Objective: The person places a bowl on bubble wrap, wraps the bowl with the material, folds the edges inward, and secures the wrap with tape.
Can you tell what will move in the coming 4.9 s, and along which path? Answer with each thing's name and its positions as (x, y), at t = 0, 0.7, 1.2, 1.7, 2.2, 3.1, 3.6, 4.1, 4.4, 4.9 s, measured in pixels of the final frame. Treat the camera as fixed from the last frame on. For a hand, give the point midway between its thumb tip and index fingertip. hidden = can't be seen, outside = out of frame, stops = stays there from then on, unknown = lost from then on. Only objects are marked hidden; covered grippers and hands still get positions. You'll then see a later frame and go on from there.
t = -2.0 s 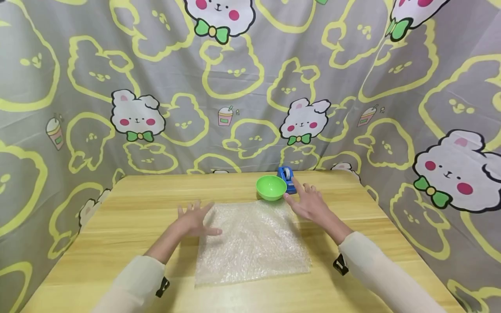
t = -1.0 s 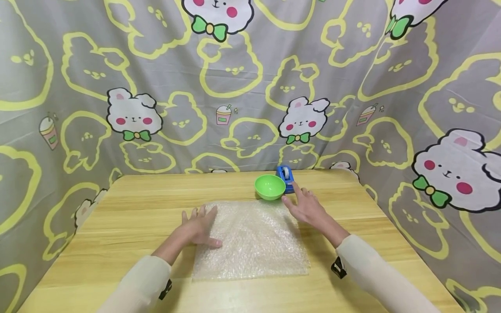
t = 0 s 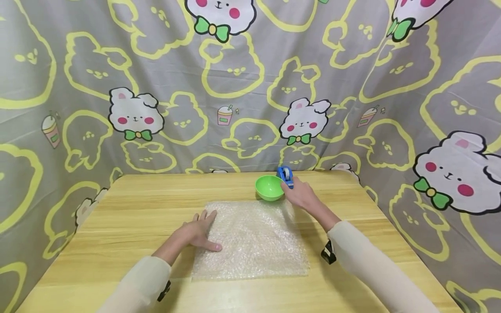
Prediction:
green plastic bowl: (270, 188) (269, 188) (270, 187) (269, 188) (270, 187) (261, 195) (255, 208) (253, 217) (252, 220) (251, 221)
right hand: (288, 182) (283, 181) (284, 184) (285, 186) (286, 185) (276, 190) (269, 202) (267, 211) stops

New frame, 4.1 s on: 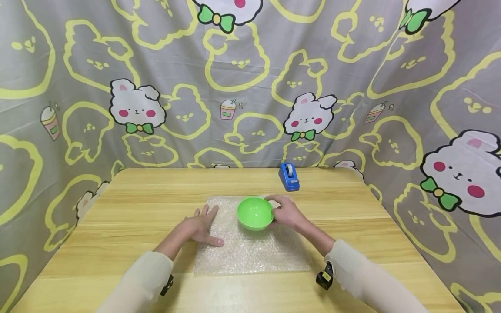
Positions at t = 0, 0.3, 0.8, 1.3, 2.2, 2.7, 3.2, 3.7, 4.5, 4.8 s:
right hand: (269, 208) (267, 210) (266, 208) (256, 214) stops

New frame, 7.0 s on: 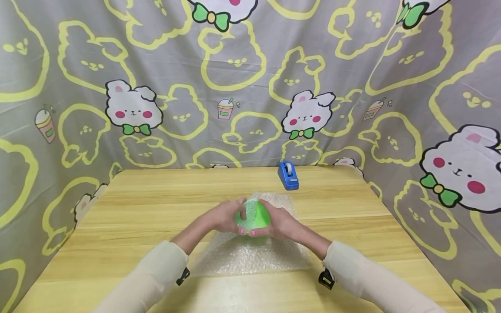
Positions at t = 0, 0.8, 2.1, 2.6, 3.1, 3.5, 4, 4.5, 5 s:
left hand: (244, 230) (244, 229) (243, 230) (243, 230) (243, 230) (243, 230) (243, 230) (248, 221) (248, 215)
right hand: (255, 217) (254, 217) (284, 195) (281, 201) (272, 196) (264, 198) (259, 202) (260, 209) (260, 211)

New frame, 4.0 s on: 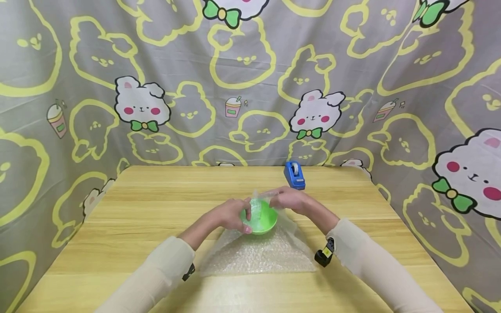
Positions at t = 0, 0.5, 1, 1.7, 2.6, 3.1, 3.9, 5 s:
left hand: (249, 229) (254, 221) (254, 214) stops
right hand: (265, 202) (267, 209) (266, 210) (272, 210) (267, 207) (268, 204) (267, 203) (272, 209)

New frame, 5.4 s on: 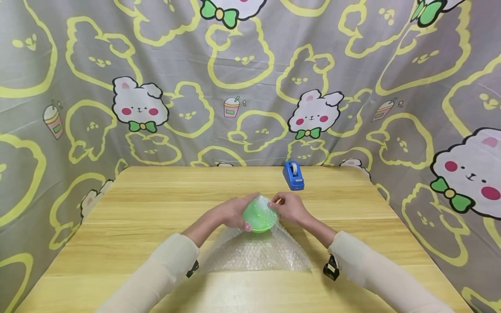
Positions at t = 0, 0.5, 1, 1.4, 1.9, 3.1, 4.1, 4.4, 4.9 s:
right hand: (271, 206) (271, 206) (277, 206) (288, 218) (298, 223) (291, 228) (272, 209) stops

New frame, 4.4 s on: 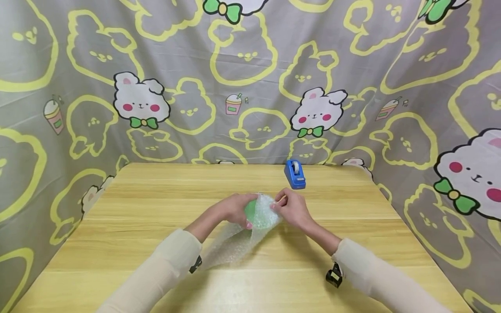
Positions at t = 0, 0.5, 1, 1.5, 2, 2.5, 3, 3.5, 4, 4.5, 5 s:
right hand: (275, 205) (275, 205) (274, 204) (274, 205) (274, 204) (264, 210) stops

